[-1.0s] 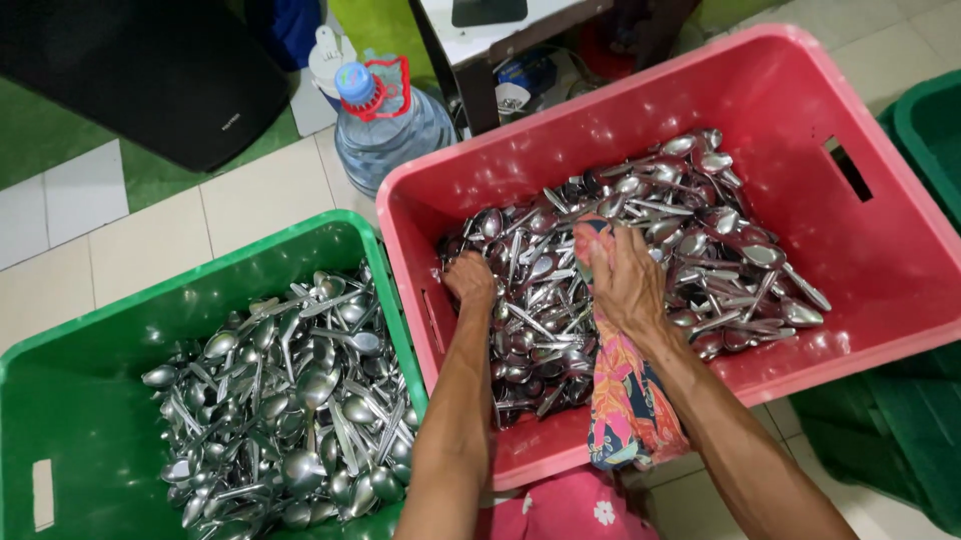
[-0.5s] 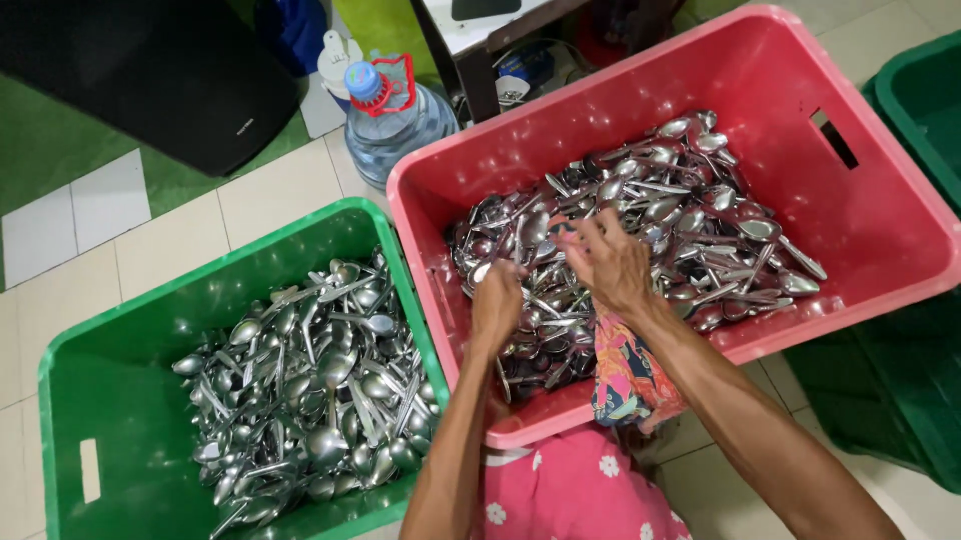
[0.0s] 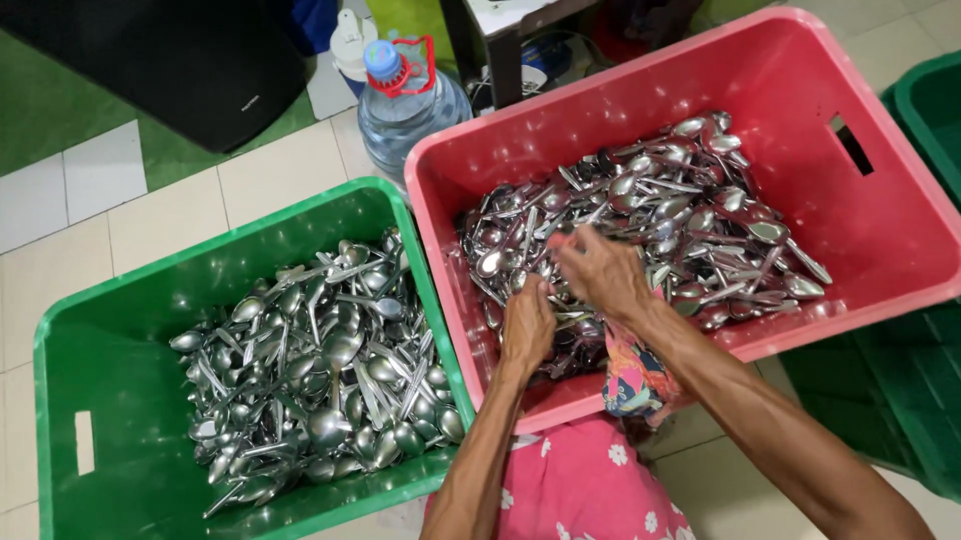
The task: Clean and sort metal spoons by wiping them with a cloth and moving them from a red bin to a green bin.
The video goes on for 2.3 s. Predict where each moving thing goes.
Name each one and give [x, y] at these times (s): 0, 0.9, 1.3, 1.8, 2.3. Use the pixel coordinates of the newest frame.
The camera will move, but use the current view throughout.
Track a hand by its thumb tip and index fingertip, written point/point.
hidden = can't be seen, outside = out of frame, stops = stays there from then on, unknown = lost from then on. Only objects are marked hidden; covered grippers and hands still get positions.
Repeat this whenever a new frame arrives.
colorful floral cloth: [635, 368] [630, 368] [636, 377] [621, 357] [615, 364]
small bunch of metal spoons: [533, 282] [543, 283] [541, 288] [546, 274] [550, 271]
left hand: [543, 290]/[556, 300] [535, 291]/[549, 296] [553, 298]/[557, 301] [544, 290]/[547, 283] [542, 239]/[536, 224]
right hand: [565, 256]/[574, 258] [571, 250]/[561, 237] [572, 256]/[561, 248] [564, 243]/[568, 231] [544, 264]/[547, 270]

